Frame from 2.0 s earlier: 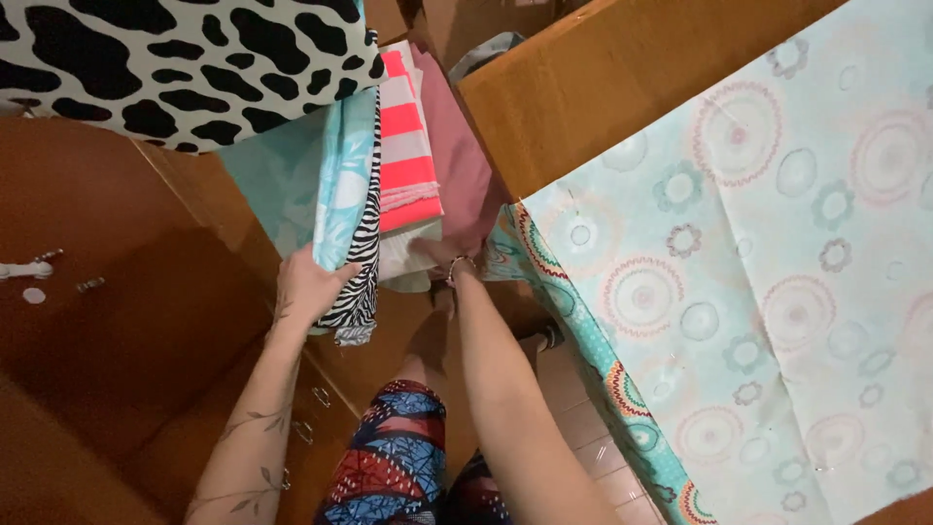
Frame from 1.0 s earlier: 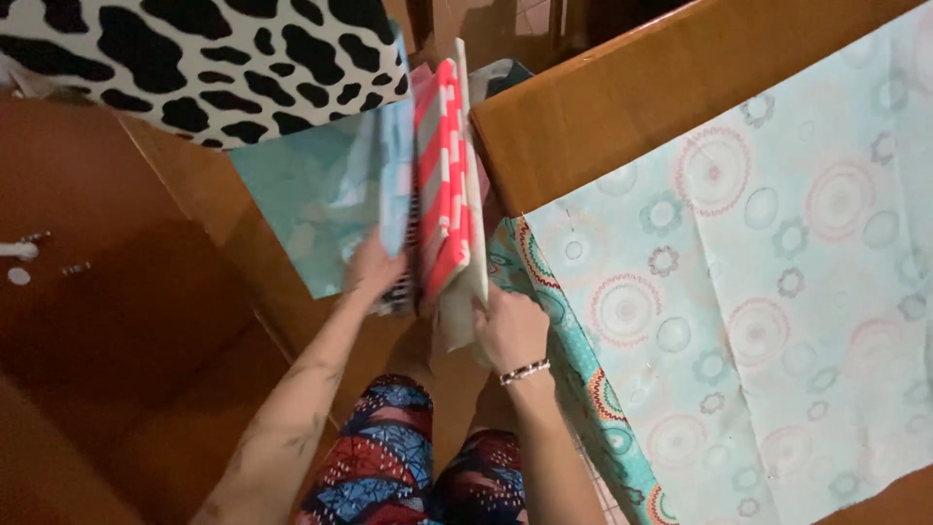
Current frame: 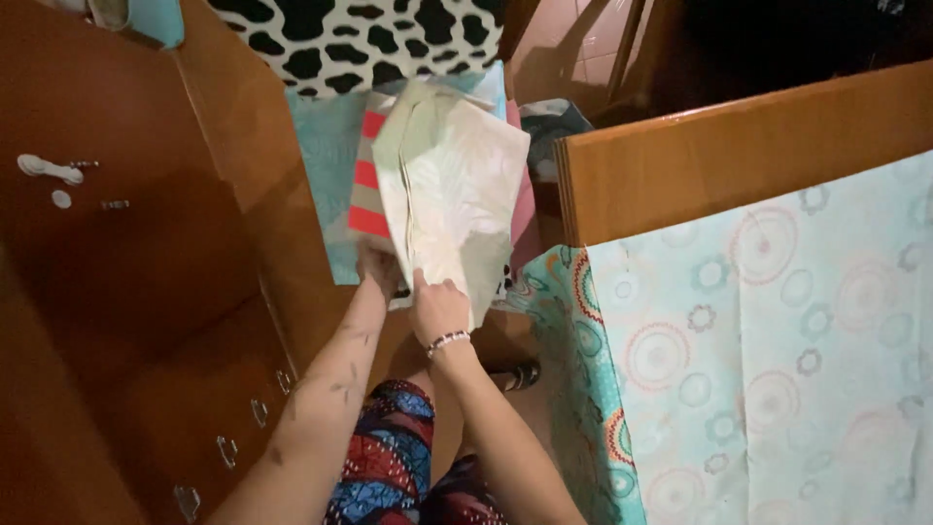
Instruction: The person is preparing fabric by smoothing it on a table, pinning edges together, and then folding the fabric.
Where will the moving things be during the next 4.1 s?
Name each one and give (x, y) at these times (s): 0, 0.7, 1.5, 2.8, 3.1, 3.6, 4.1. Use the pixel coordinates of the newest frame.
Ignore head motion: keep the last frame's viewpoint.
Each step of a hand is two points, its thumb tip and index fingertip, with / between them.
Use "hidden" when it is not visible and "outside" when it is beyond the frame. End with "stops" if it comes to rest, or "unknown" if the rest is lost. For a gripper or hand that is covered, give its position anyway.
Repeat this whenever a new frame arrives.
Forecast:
pale palm-leaf fabric with curved edge: (452, 197) (423, 225) (264, 314) (837, 447) (913, 474) (833, 443) (836, 434)
bundle of cream fabric pieces: hidden (479, 168) (464, 163) (506, 259) stops
left hand: (356, 235)/(373, 224) (406, 270)/(413, 272) (199, 421)/(231, 386) (680, 431)/(686, 428) (875, 398)/(889, 371) (708, 442)/(773, 395) (717, 287)/(704, 274)
right hand: (424, 298)/(421, 271) (390, 270)/(459, 224) (441, 231)/(445, 215) (731, 485)/(758, 464) outside outside outside

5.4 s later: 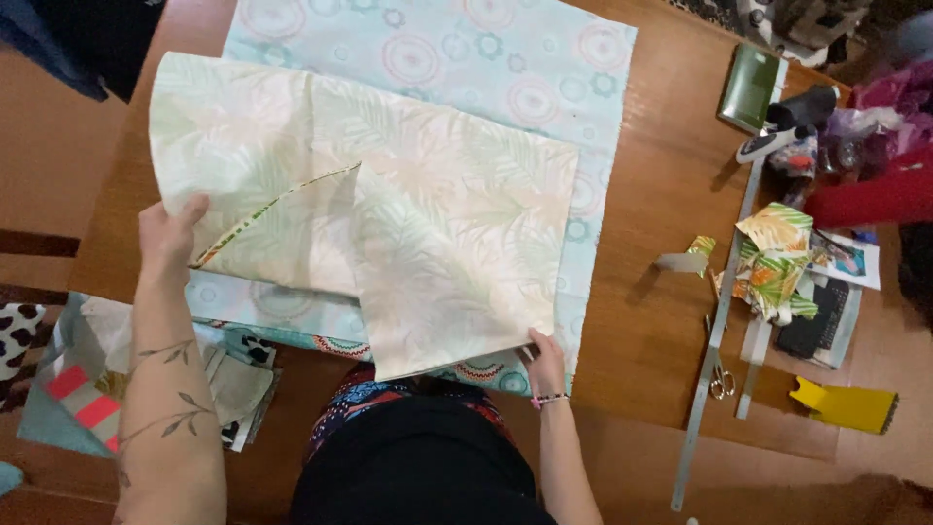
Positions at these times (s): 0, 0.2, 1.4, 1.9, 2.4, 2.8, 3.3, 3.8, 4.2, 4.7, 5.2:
pale palm-leaf fabric with curved edge: (372, 204) (368, 199) (402, 143) (400, 141) (384, 134) (388, 131) (411, 126) (409, 125) (407, 123) (396, 109) (407, 115)
left hand: (206, 198)/(201, 195) (165, 173)/(166, 174) (258, 293)/(264, 302) (224, 273)/(239, 294) (204, 296)/(225, 278) (245, 294)/(254, 294) (258, 292)/(258, 296) (217, 318)/(193, 333) (231, 114)/(213, 114) (245, 12)/(241, 15) (240, 17)/(237, 13)
right hand: (530, 330)/(527, 332) (565, 313)/(562, 286) (569, 236)/(570, 239) (557, 204)/(597, 210) (568, 152)/(597, 141) (562, 176)/(579, 169) (570, 173)/(586, 170) (567, 171)/(578, 167) (571, 170)/(577, 177) (586, 144)/(593, 153) (584, 149)/(595, 157)

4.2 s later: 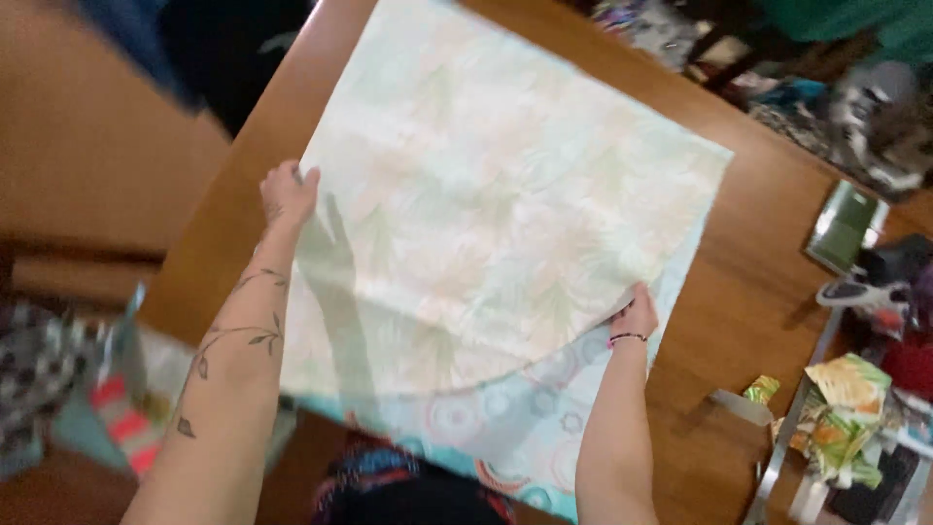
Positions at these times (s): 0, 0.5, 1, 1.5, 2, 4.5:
pale palm-leaf fabric with curved edge: (481, 204) (463, 199) (480, 203) (485, 192) (505, 209) (449, 193)
left hand: (315, 170)/(298, 166) (348, 72)/(344, 73) (342, 74)/(340, 69) (353, 64)/(340, 47) outside outside
right hand: (639, 278)/(642, 282) (660, 255)/(664, 263) (655, 257)/(665, 265) (658, 254)/(667, 262) (653, 248)/(659, 257) (721, 172)/(718, 167)

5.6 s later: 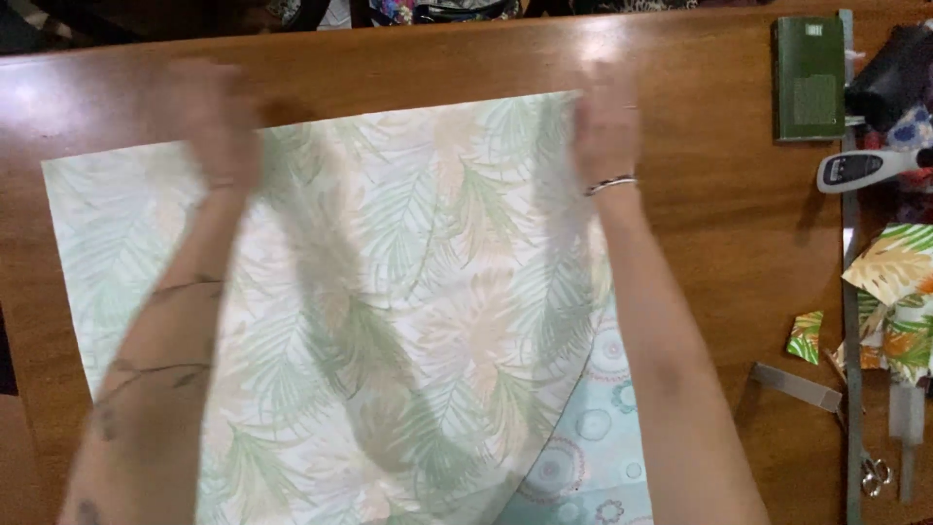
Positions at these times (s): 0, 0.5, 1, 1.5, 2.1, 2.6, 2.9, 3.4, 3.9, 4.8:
pale palm-leaf fabric with curved edge: (343, 314) (345, 329) (345, 329) (345, 329) (345, 329) (345, 329) (345, 329) (306, 339) (293, 362) (284, 388)
left hand: (230, 99)/(225, 80) (481, 149)/(473, 101) (468, 170)/(447, 108) (355, 301)/(327, 259) (401, 448)/(393, 408) outside outside outside outside outside
right hand: (582, 104)/(583, 67) (532, 105)/(581, 67) (542, 107)/(553, 71) (535, 137)/(542, 103) (445, 458)/(450, 410) outside/(371, 502) outside/(374, 480) outside (120, 509)/(97, 458) (16, 216)/(16, 169)

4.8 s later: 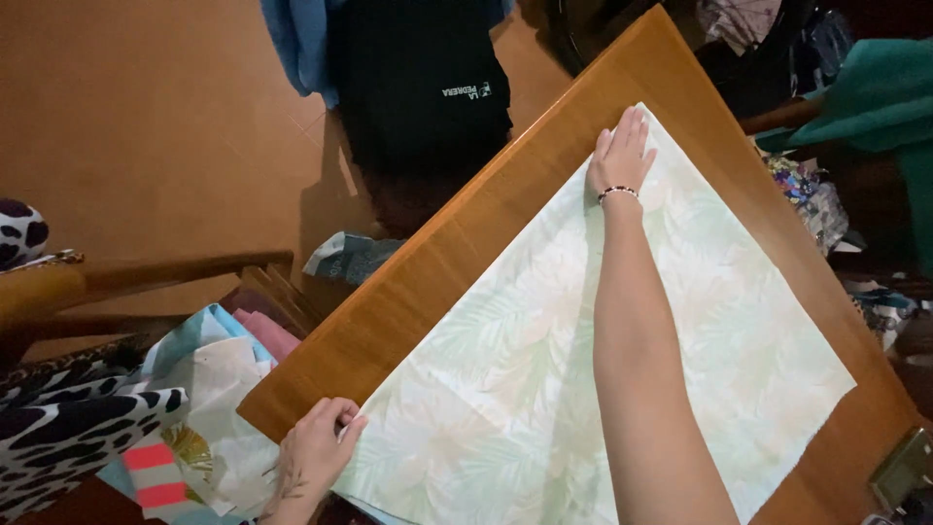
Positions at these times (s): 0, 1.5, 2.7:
pale palm-leaf fabric with curved edge: (590, 365) (581, 398) (581, 398)
left hand: (362, 421)/(355, 421) outside/(621, 512) outside
right hand: (609, 133)/(630, 111) outside outside/(350, 509)

